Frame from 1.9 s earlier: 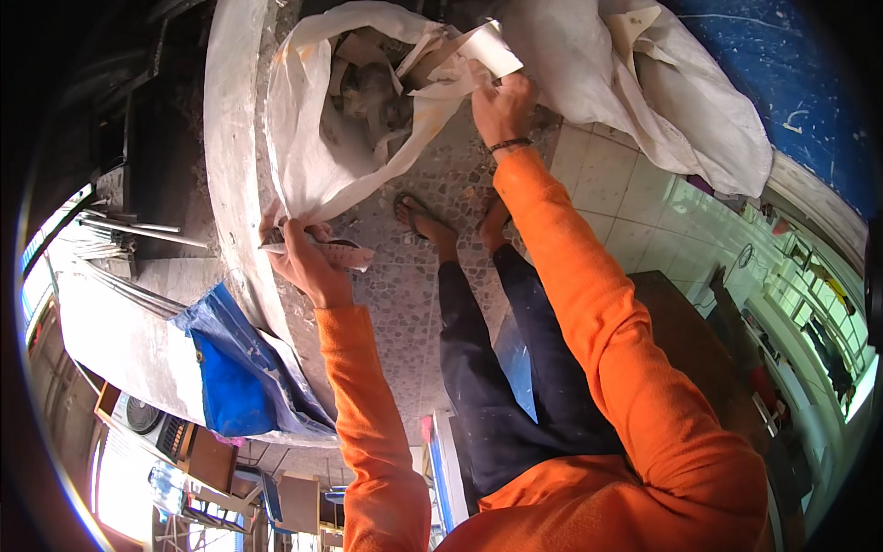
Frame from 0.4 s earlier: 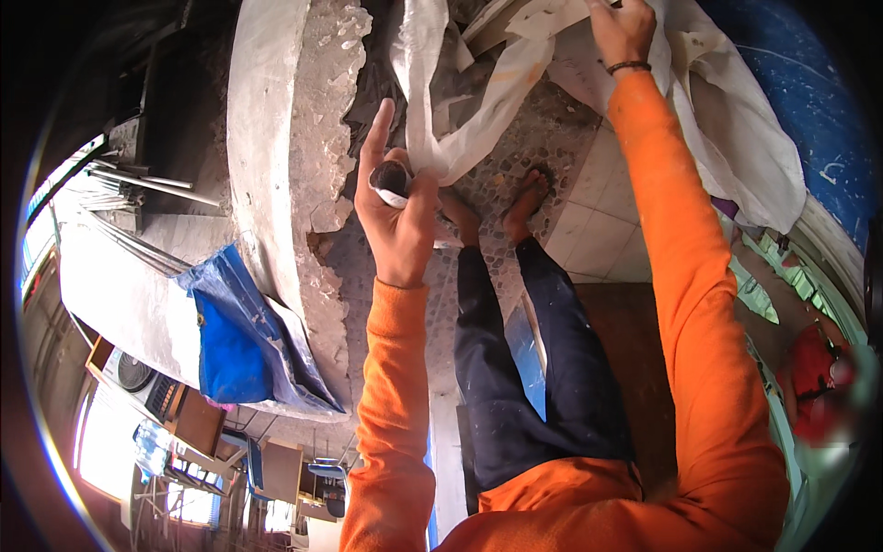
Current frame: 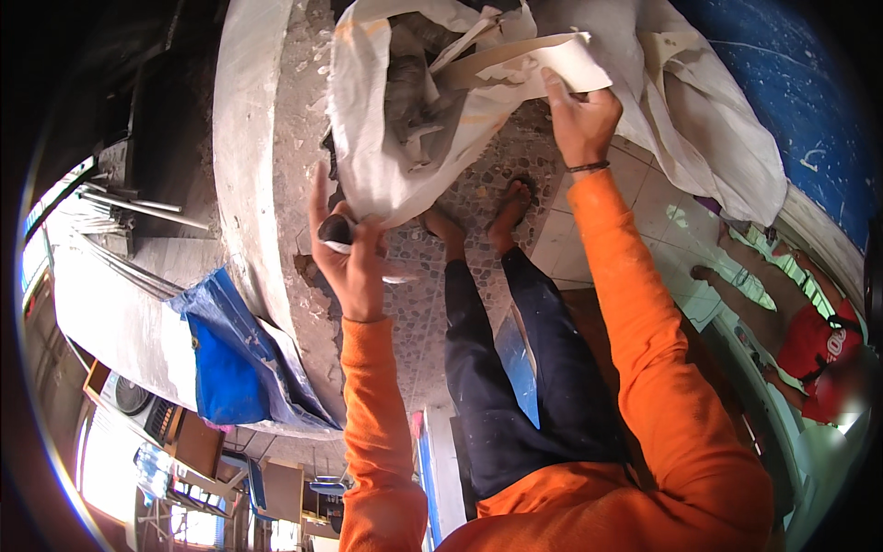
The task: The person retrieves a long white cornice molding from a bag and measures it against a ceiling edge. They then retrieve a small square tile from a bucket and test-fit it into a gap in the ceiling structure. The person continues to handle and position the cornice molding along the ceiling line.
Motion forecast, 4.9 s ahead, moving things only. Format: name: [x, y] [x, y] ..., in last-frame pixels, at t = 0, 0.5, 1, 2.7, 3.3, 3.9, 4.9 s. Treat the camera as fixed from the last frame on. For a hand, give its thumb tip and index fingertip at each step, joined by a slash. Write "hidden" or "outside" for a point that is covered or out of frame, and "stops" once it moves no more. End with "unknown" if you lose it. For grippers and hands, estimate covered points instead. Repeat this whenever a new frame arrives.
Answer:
small white woven debris sack: [411, 117] [413, 109] [412, 125] [422, 116] [424, 137] [418, 144] [428, 134]
wide metal scraper: [379, 262] [413, 246] [411, 281] [401, 301] [410, 298] [412, 307] [461, 316]
short white molding strip: hidden hidden hidden hidden hidden [464, 280] [588, 243]
long white cornice molding strip: [538, 58] [502, 91] [529, 120] stops
left hand: [372, 220]/[321, 171] [403, 200]/[348, 155] [392, 235]/[387, 224] [383, 255]/[372, 246] [385, 253]/[374, 246] [386, 262]/[378, 258] [428, 276]/[413, 275]
right hand: [547, 73]/[560, 65] [511, 108]/[518, 95] [499, 148]/[520, 125] [419, 157]/[416, 156] [474, 165]/[446, 153] [499, 380]/[461, 381] [676, 276]/[674, 254]

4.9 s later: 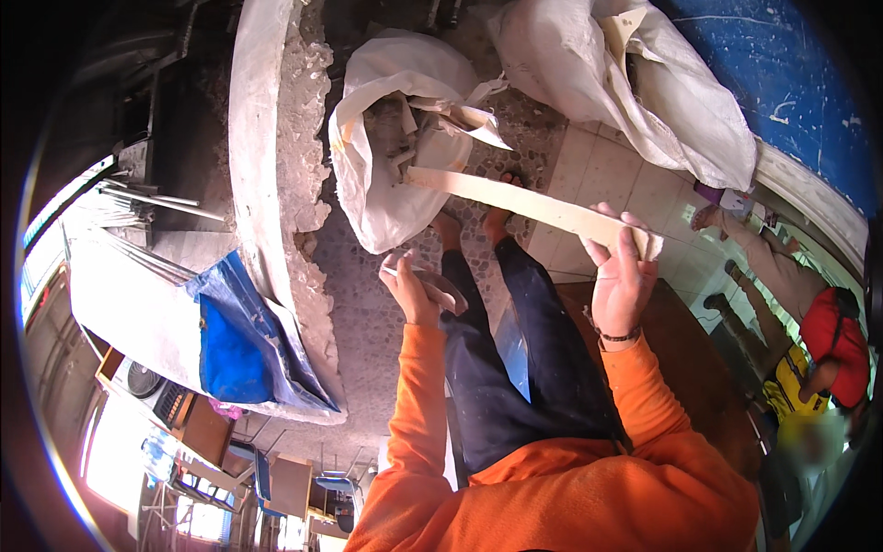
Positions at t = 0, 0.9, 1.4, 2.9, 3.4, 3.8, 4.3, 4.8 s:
wide metal scraper: [439, 290] [485, 375] [466, 492] [395, 498] [280, 419] [271, 373] [280, 337] [294, 286]
short white molding strip: [535, 206] [542, 314] [616, 507] [358, 466] [235, 358] [241, 306] [258, 268] [298, 219]
long white cornice molding strip: [472, 121] [472, 121] [472, 121] [472, 121] [472, 121] [458, 124] [442, 163] [445, 175]
left hand: [406, 251]/[396, 252] [364, 324]/[396, 279] [306, 543]/[281, 399] [309, 485]/[284, 451] [217, 364]/[216, 344] [227, 321]/[223, 304] [251, 271]/[242, 255] [264, 208]/[271, 194]
right hand: [627, 233]/[626, 212] [689, 316]/[689, 284] [778, 428]/[812, 346] [585, 297]/[584, 246] [526, 216]/[538, 177] [495, 119]/[513, 118] [462, 188]/[466, 169] [459, 192]/[463, 172]

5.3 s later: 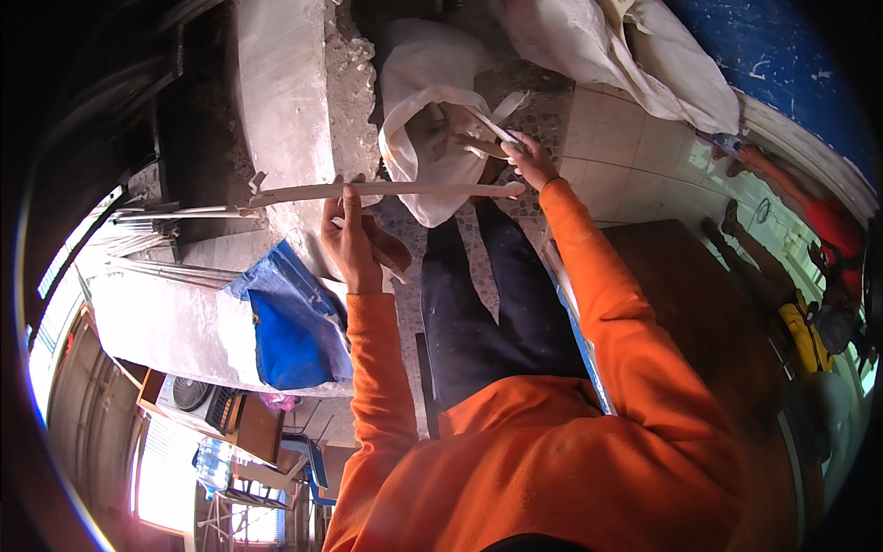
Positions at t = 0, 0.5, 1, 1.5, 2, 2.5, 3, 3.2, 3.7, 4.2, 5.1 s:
small white woven debris sack: [433, 121] [433, 121] [433, 121] [433, 121] [433, 121] [433, 121] [433, 121] [433, 121] [425, 93] [465, 55] [525, 46]
wide metal scraper: [389, 251] [393, 248] [404, 248] [386, 231] [373, 220] [458, 213] [461, 225] [455, 217] [442, 199] [421, 137] [482, 100]
short white molding strip: [386, 189] [410, 186] [382, 173] [434, 100] [541, 1] stops
long white cornice molding strip: [493, 131] [508, 117] [502, 119] [501, 116] [500, 98] [519, 117] [552, 182] [553, 183] [552, 166] [615, 146] [666, 159]
left hand: [349, 190]/[347, 177] [351, 184]/[364, 176] [379, 171]/[353, 158] [451, 105]/[427, 101] [423, 160]/[406, 157] [454, 139]/[460, 145] [458, 160]/[456, 159] [444, 185]/[436, 188] [431, 160]/[424, 164] [393, 74]/[391, 62] [483, 20]/[486, 4]
right hand: [502, 146]/[504, 137] [524, 114]/[533, 106] [516, 127]/[516, 116] [517, 126]/[514, 112] [521, 104]/[520, 102] [566, 123]/[567, 118] [636, 210]/[622, 212] [626, 212]/[615, 212] [646, 208]/[632, 204] [677, 217]/[671, 200] [710, 242]/[704, 224]

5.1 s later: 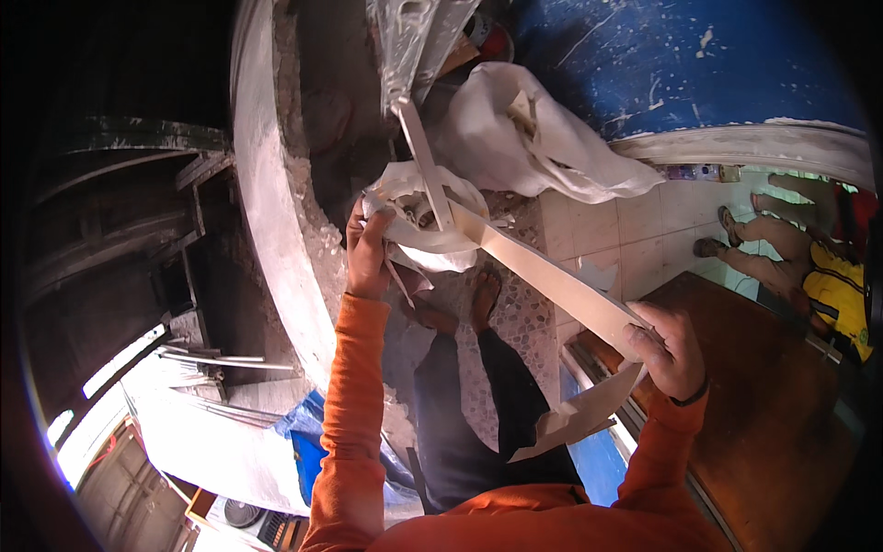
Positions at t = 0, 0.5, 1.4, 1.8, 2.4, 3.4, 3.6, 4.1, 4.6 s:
small white woven debris sack: [428, 217] [445, 201] [434, 223] stops
wide metal scraper: [404, 279] [428, 224] [477, 320] [497, 297] [603, 295] [344, 540] hidden hidden hidden
long white cornice molding strip: [552, 280] [555, 253] [522, 267] [610, 290] [725, 312] [355, 398] outside outside outside
bent white molding scrap: hidden hidden hidden hidden hidden [166, 496] outside hidden hidden
left hand: [384, 213]/[385, 195] [425, 163]/[422, 160] [471, 257]/[471, 254] [480, 222]/[508, 237] [576, 179]/[591, 195] [244, 519]/[142, 422] outside/[118, 448] outside outside/[328, 532]
right hand: [632, 331]/[628, 313] [621, 290]/[618, 277] [589, 324]/[587, 306] [729, 372]/[726, 351] [825, 445]/[833, 418] [545, 361]/[540, 324] [545, 383]/[540, 345] unknown

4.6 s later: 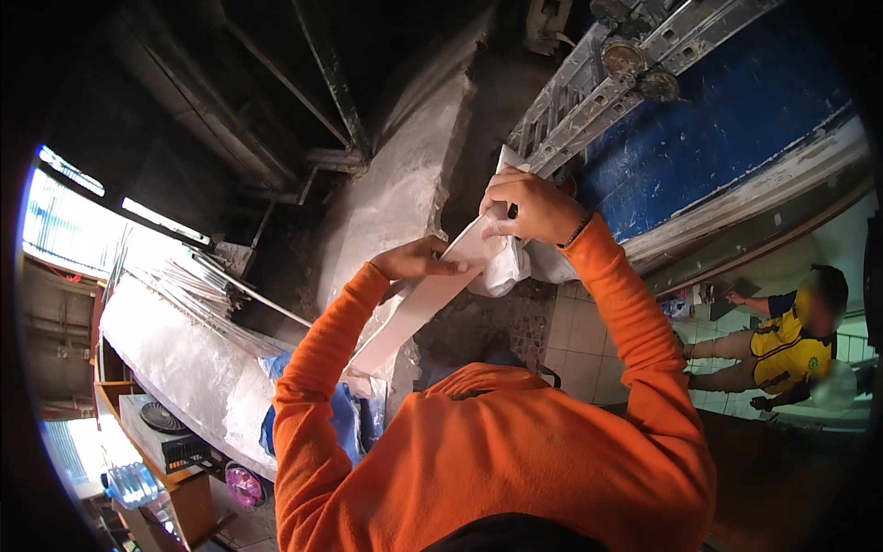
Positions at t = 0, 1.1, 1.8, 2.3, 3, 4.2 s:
wide metal scraper: hidden hidden hidden [424, 306] [415, 288] [453, 307]
long white cornice molding strip: [421, 304] [435, 292] [462, 299] [432, 298] [441, 253] [457, 269]
bent white molding scrap: [508, 163] [513, 180] [497, 189] [536, 169] [574, 215] [523, 246]
left hand: [463, 272]/[457, 270] [462, 258]/[465, 255] [485, 246]/[491, 259] [428, 238]/[436, 252] [379, 209]/[393, 212] [388, 238]/[386, 247]
right hand: [487, 236]/[492, 214] [475, 250]/[486, 236] [501, 244]/[501, 229] [566, 209]/[577, 202] [566, 221]/[566, 221] [512, 267]/[521, 267]

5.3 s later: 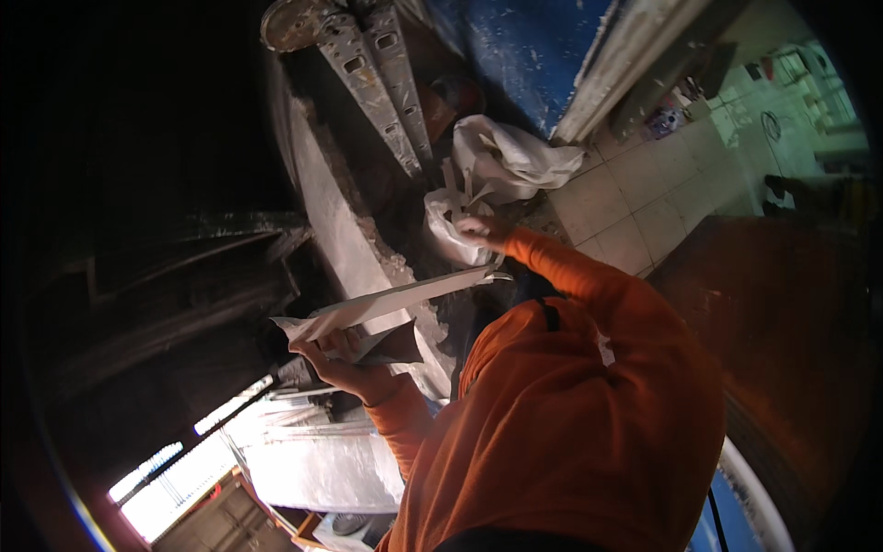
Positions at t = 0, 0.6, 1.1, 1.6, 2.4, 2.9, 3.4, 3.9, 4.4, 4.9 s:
wide metal scraper: [390, 345] [399, 363] [425, 356] [532, 353] [684, 285] [695, 147] [751, 106] [810, 73] hidden hidden
long white cornice molding strip: [386, 301] [414, 306] [472, 302] [455, 284] [681, 154] [726, 111] [784, 102] [803, 89] [821, 97] [833, 117]
left hand: [289, 357]/[312, 336] [317, 337]/[341, 322] [357, 320]/[365, 285] [531, 289]/[538, 287] [720, 224]/[709, 232] [718, 128]/[717, 128] [747, 72]/[750, 72] unknown
right hand: [454, 244]/[452, 233] [494, 303]/[502, 287] [545, 308]/[556, 293] [556, 294]/[567, 272] [667, 249]/[694, 230] [731, 199]/[750, 196] [784, 175]/[798, 173] [809, 151]/[818, 147] [822, 137]/[829, 140] [832, 144]/[838, 151]

